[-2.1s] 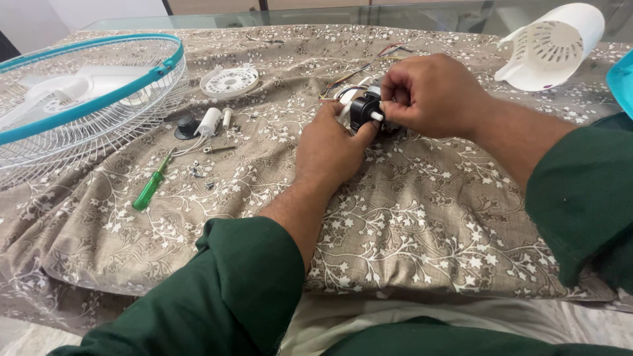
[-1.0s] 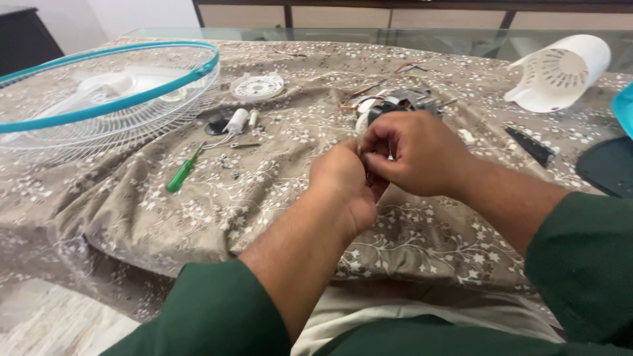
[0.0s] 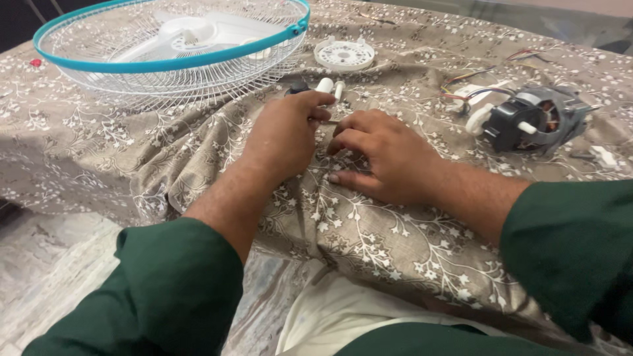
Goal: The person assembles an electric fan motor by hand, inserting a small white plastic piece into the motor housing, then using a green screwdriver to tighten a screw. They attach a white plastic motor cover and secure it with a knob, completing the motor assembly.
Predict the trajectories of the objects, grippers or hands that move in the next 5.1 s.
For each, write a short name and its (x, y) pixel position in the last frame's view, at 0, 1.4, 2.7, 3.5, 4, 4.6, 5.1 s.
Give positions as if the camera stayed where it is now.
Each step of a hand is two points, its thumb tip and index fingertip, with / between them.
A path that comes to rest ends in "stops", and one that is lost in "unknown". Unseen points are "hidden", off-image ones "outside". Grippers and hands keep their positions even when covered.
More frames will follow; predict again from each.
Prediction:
left hand: (313, 120)/(328, 100) (311, 148)/(307, 132) (281, 129)/(276, 124) (304, 123)/(305, 113) (457, 117)/(447, 121) (505, 124)/(477, 104) (515, 132)/(496, 108)
right hand: (332, 182)/(334, 152) (337, 174)/(348, 157) (317, 143)/(327, 139) (410, 158)/(395, 147) (557, 177)/(554, 174) (582, 146)/(572, 141) (547, 117)/(546, 109)

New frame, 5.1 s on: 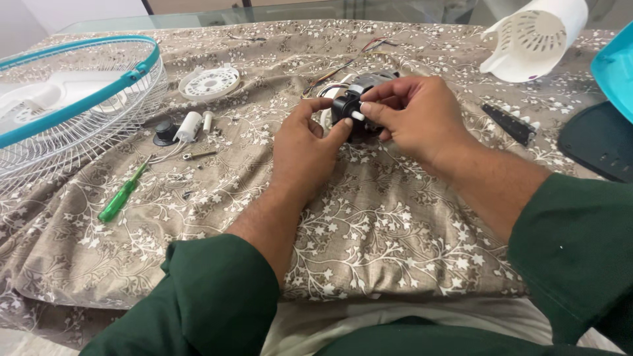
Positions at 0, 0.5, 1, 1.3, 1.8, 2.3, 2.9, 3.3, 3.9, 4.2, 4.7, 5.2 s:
electric fan motor: (360, 105) (362, 102) (359, 103) (373, 106) (373, 106) (373, 106) (372, 104) (372, 102) (369, 107) stops
green screwdriver: (124, 193) (124, 193) (124, 193) (124, 193) (124, 193) (124, 193) (124, 193) (124, 193) (124, 193) (124, 193) (133, 172) (204, 104)
small metal screw: hidden hidden hidden hidden (359, 175) (352, 157) (351, 140) stops
left hand: (348, 126)/(331, 108) (351, 125)/(334, 107) (353, 126)/(333, 110) (321, 99)/(313, 101) (334, 130)/(356, 155) (343, 114)/(359, 132) (330, 138)/(323, 108) (335, 142)/(324, 109) (328, 136)/(316, 108) (254, 139)/(255, 122) (139, 183)/(125, 176) (203, 112)/(216, 127)
right hand: (365, 108)/(363, 101) (369, 105)/(371, 103) (366, 101)/(371, 94) (381, 117)/(385, 115) (368, 176)/(366, 168) (361, 165)/(359, 162) (357, 147)/(362, 147) (352, 143)/(361, 151) (360, 158)/(362, 155) (357, 164)/(365, 160) (351, 172)/(361, 167) (373, 122)/(377, 114)

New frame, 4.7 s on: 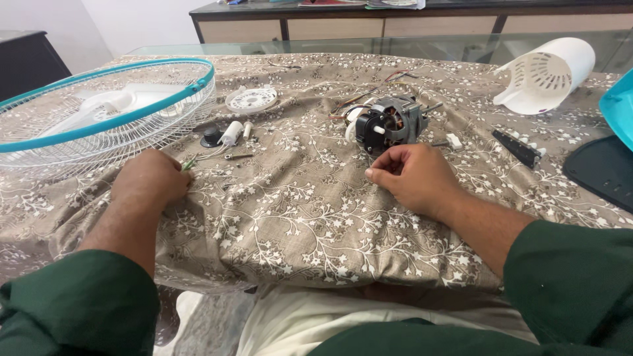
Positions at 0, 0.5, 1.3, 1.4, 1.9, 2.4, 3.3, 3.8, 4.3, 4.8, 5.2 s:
green screwdriver: (188, 165) (253, 112) (371, 92) (374, 92) (373, 95) (366, 101) (353, 141) (248, 133) (228, 134) (382, 170) (417, 159)
left hand: (190, 176)/(178, 170) (250, 119)/(257, 133) (376, 105)/(373, 116) (377, 105)/(374, 116) (379, 115)/(378, 120) (376, 122)/(375, 117) (366, 142)/(365, 169) (260, 144)/(250, 157) (248, 143)/(234, 147) (377, 128)/(387, 141) (361, 129)/(341, 110)
right hand: (370, 176)/(379, 174) (391, 134)/(395, 128) (385, 127)/(392, 126) (384, 126)/(391, 126) (385, 122)/(392, 125) (389, 118)/(398, 123) (368, 164)/(373, 160) (373, 167)/(388, 138) (373, 167)/(390, 140) (386, 146)/(379, 161) (405, 166)/(403, 151)

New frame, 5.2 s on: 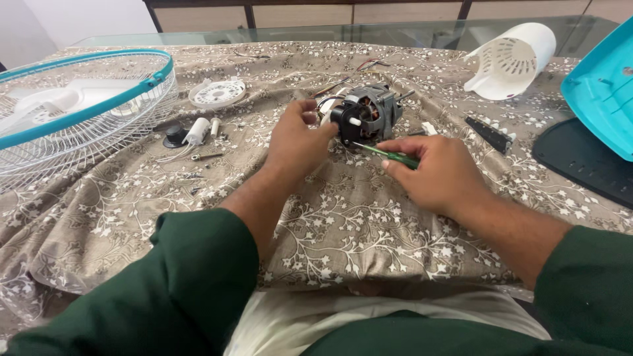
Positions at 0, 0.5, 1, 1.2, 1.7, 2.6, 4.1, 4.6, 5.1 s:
green screwdriver: (394, 156) (387, 161) (382, 160) (370, 154) (366, 153) (369, 155) (384, 148) (368, 150) (368, 149)
left hand: (335, 126)/(313, 106) (344, 151)/(322, 114) (344, 151)/(324, 113) stops
right hand: (382, 163)/(379, 147) (381, 167)/(376, 153) (372, 164)/(387, 154) (379, 160)/(387, 172) (372, 161)/(386, 170) (376, 156)/(375, 169) (378, 152)/(387, 148) (375, 149)/(378, 158) (376, 157)/(369, 156)

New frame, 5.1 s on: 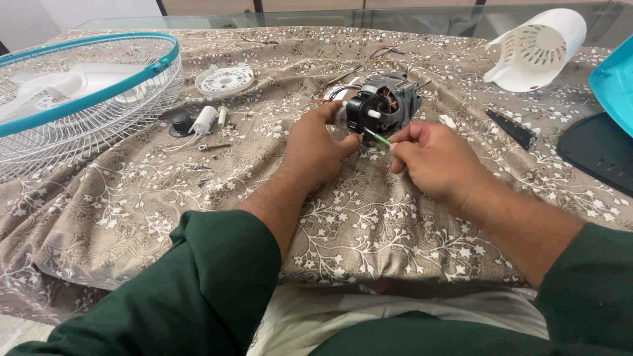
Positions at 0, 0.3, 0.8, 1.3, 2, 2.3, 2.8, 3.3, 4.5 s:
green screwdriver: (384, 140) (404, 148) (399, 145) (379, 145) (378, 142) (387, 147) (390, 145) (398, 147) (396, 169)
left hand: (357, 141)/(340, 105) (356, 142)/(341, 107) (356, 142)/(345, 115) (356, 147)/(341, 109) (357, 140)/(343, 112) (359, 139)/(348, 112) (359, 139)/(349, 111) (359, 139)/(350, 115) (345, 132)/(330, 97)
right hand: (391, 149)/(385, 148) (395, 156)/(397, 142) (391, 152)/(392, 139) (386, 153)/(395, 153) (391, 145)/(387, 152) (391, 144)/(385, 153) (393, 151)/(398, 145) (395, 153)/(398, 146) (393, 161)/(385, 163)

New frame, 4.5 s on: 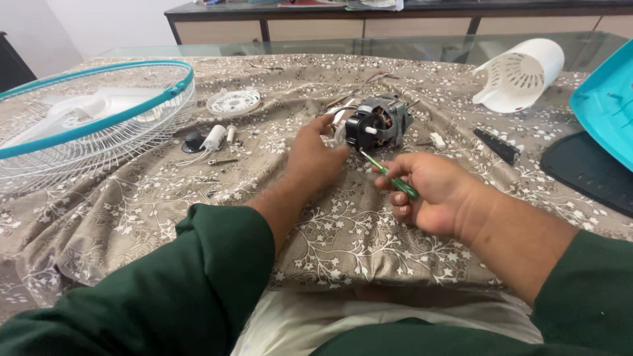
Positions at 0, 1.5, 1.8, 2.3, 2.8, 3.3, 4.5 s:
green screwdriver: (393, 179) (134, 176) (137, 175) (146, 181) stops
left hand: (344, 145)/(331, 114) (129, 191)/(118, 191) (133, 189)/(109, 177) (252, 166)/(242, 156) (374, 144)/(336, 113) (366, 145)/(332, 129) (345, 121)/(334, 145)
right hand: (389, 172)/(381, 173) (247, 230)/(242, 185) (252, 230)/(249, 189) (335, 181)/(336, 172) (428, 162)/(427, 147) (436, 156)/(458, 147) (431, 159)/(449, 147)

